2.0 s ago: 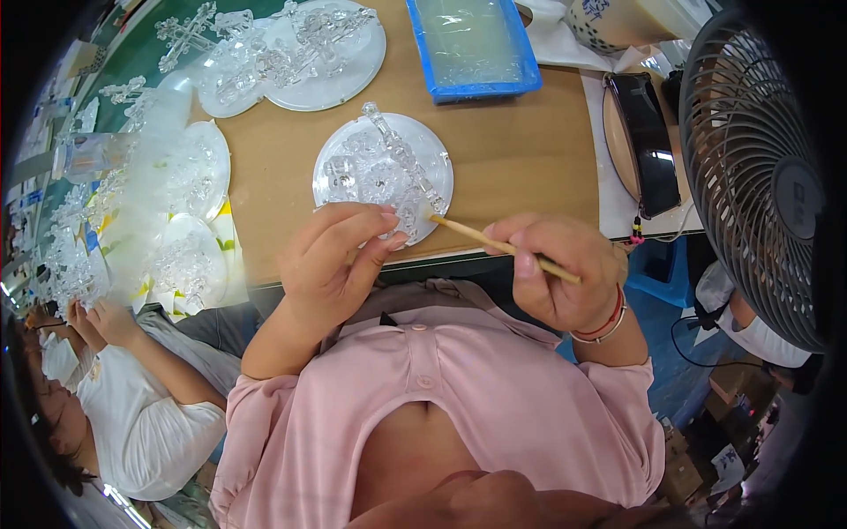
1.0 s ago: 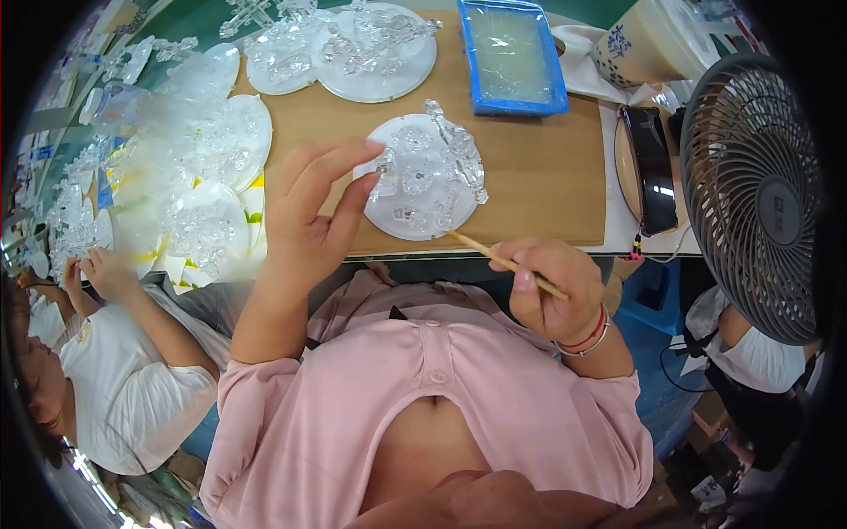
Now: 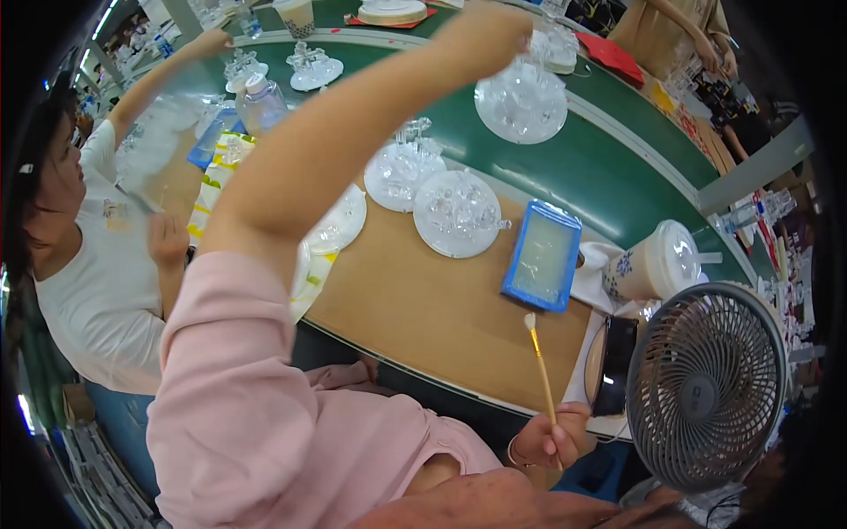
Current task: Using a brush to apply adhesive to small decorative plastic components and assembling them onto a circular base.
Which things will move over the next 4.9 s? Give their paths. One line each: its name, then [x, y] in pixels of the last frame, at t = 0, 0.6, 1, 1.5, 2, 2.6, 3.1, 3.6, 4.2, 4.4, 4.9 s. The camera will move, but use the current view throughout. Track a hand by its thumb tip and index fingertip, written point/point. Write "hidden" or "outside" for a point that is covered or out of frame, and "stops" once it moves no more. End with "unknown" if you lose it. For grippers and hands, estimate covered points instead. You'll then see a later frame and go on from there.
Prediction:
wooden-handled glue brush: [545, 386] [551, 348] [547, 346] [574, 377] [582, 366] [578, 352] [579, 333] [577, 300] [578, 300] [584, 320] [481, 344]
clear cross ornament on white round base: [521, 99] [533, 165] [533, 165] [533, 165] [533, 165] [533, 165] [533, 165] [533, 165] [533, 165] [533, 165] hidden
clear cross ornament on white round base: [457, 213] [457, 213] [465, 228] [440, 221] [409, 300] [424, 299] stops
left hand: [517, 47]/[518, 39] [465, 187]/[492, 195] [480, 224]/[492, 215] [446, 172]/[450, 161] [401, 284]/[405, 247] [239, 259]/[275, 226] [353, 311]/[345, 285] [396, 291]/[401, 270] [393, 278]/[398, 262] [399, 276]/[402, 262] [409, 273]/[412, 254]
right hand: [543, 450]/[559, 432] [531, 403]/[542, 392] [531, 387]/[537, 379] [551, 423]/[564, 405] [592, 425]/[600, 402] [614, 389]/[623, 375] [613, 359]/[621, 356] [599, 293]/[602, 298] [596, 291]/[603, 295] [624, 318]/[625, 326] [495, 345]/[508, 358]

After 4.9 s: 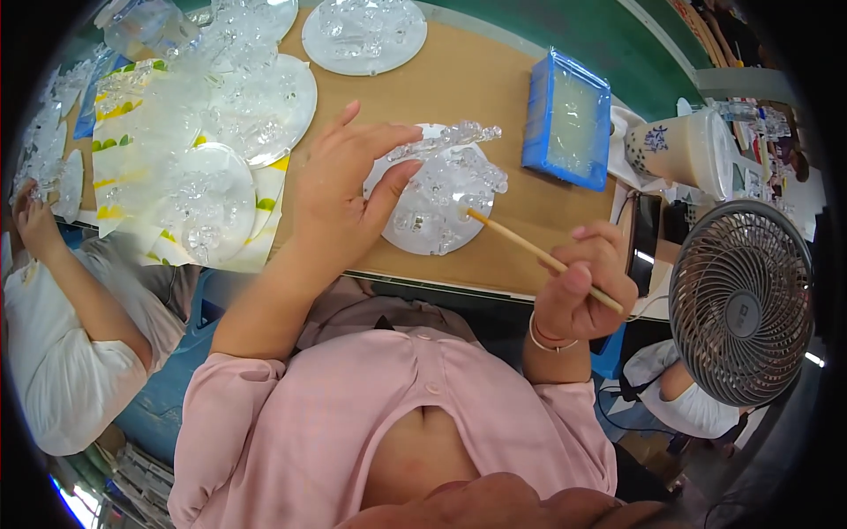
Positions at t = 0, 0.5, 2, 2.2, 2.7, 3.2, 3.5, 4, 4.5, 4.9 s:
wooden-handled glue brush: [543, 257] [506, 245] [454, 208] [491, 197] [521, 235] [569, 197] [556, 241] [533, 281] [607, 267] [618, 201]
clear cross ornament on white round base: [430, 189] [432, 191] [440, 190] [437, 192] [436, 188] [441, 189] [440, 192] [442, 191] [446, 189] [454, 189]
left hand: [409, 160]/[411, 133] [406, 157]/[418, 132] [404, 162]/[416, 142] [408, 166]/[413, 148] [416, 153]/[445, 131] [406, 157]/[438, 137] [402, 156]/[430, 134] [397, 153]/[419, 128] [407, 151]/[427, 128] [417, 151]/[437, 130]
right hand: [573, 265]/[575, 271] [500, 246]/[523, 251] [448, 217]/[469, 208] [498, 209]/[517, 204] [546, 245]/[548, 240] [583, 188]/[584, 190] [573, 243]/[576, 242] [544, 291]/[552, 294] [627, 296]/[629, 284] [639, 212]/[637, 210]

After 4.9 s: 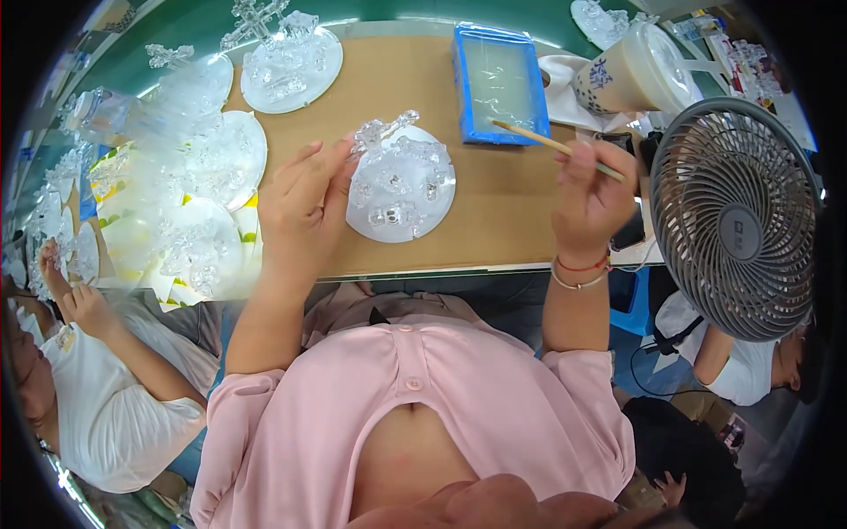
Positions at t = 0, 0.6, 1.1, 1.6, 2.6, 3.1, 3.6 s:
wooden-handled glue brush: [556, 145] [476, 239] [492, 246] [510, 223] [461, 268] [487, 256] [483, 278]
left hand: [347, 161]/[352, 139] [346, 163]/[352, 139] [354, 170]/[354, 139] [381, 166]/[394, 132] [391, 247]/[395, 163] [415, 245]/[404, 160] [398, 229]/[385, 141]
right hand: [580, 149]/[581, 149] [494, 250]/[503, 245] [501, 250]/[514, 249] [520, 229]/[525, 228] [473, 293]/[485, 298] [504, 277]/[515, 272] [500, 290]/[512, 292]

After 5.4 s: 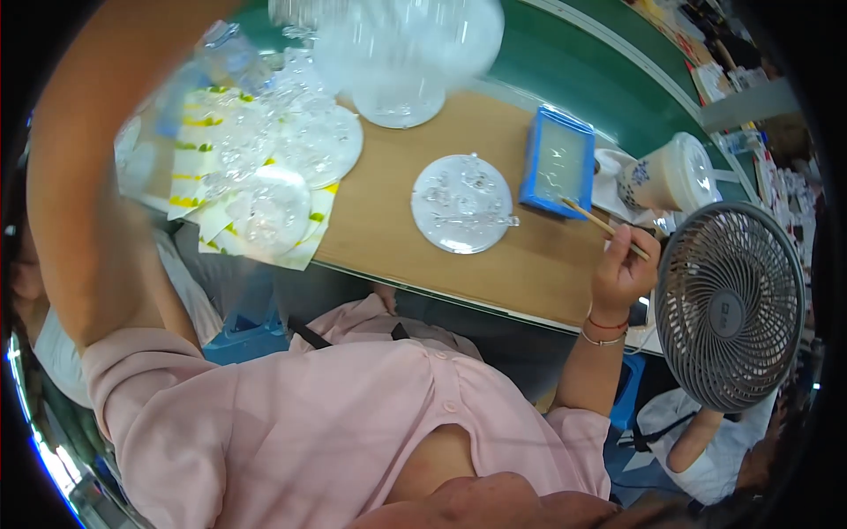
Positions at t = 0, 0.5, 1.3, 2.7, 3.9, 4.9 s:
wooden-handled glue brush: [602, 225] [604, 227] [603, 228] [554, 267] [507, 302] [539, 298]
clear cross ornament on white round base: [462, 204] [462, 204] [462, 204] [464, 211] [461, 225] [469, 231]
clear cross ornament on white round base: [417, 33] [401, 126] [470, 124] stops
left hand: outside [338, 152]/[351, 138] [469, 94]/[481, 96] [447, 256]/[448, 191] [451, 246]/[451, 232] [472, 261]/[470, 249]
right hand: [620, 228]/[624, 227] [621, 232]/[625, 230] [609, 222]/[617, 228] [571, 274]/[566, 277] [506, 308]/[517, 310] [549, 304]/[552, 314]

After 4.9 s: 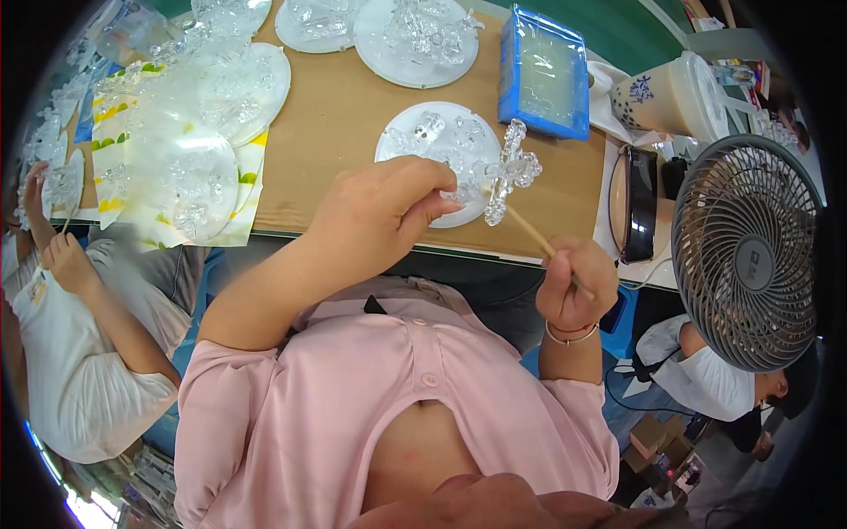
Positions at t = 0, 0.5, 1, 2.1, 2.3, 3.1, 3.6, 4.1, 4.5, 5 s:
wooden-handled glue brush: [541, 242] [485, 270] [595, 251] [563, 171] [561, 167] [535, 167] [556, 178] [496, 178] [491, 178] [562, 204]
clear cross ornament on white round base: [439, 164] [448, 165] [454, 142] outside stops
left hand: [450, 203]/[445, 189] [449, 207]/[448, 191] [484, 213]/[493, 196] [511, 319]/[543, 267] [281, 355]/[281, 329] [286, 291]/[292, 281] [410, 207]/[405, 159] [362, 194]/[374, 156] [348, 204]/[362, 168] [413, 3]/outside
right hand: [556, 250]/[560, 260] [491, 290]/[506, 287] [644, 277]/[644, 276] [532, 219]/[535, 200] [524, 221]/[530, 197] [512, 232]/[503, 202] [518, 238]/[518, 207] [481, 255]/[484, 214] [480, 239]/[480, 215] [528, 255]/[528, 243]

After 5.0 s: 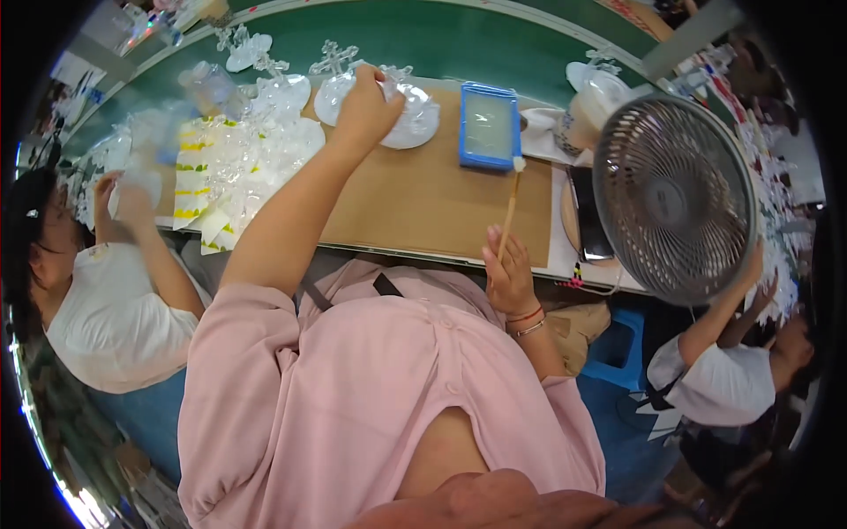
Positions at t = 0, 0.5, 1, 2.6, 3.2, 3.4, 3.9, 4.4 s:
wooden-handled glue brush: [508, 218] [530, 267] [531, 221] [523, 157] [505, 144] [505, 146] [523, 143] [520, 146]
clear cross ornament on white round base: [404, 115] [380, 183] [381, 188] [381, 188] [399, 181] [400, 181] [395, 181] [403, 183]
left hand: [399, 94]/[378, 77] [368, 153]/[354, 130] [402, 279]/[404, 263] [365, 274]/[379, 262] [375, 175]/[374, 157] [382, 178]/[378, 156] [385, 177]/[376, 155] [377, 174]/[376, 158]
right hand: [490, 262]/[483, 248] [522, 324]/[527, 304] [525, 274]/[526, 263] [538, 150]/[545, 159] [524, 131]/[528, 134] [523, 134]/[531, 138] [540, 122]/[548, 132] [535, 133]/[542, 136]

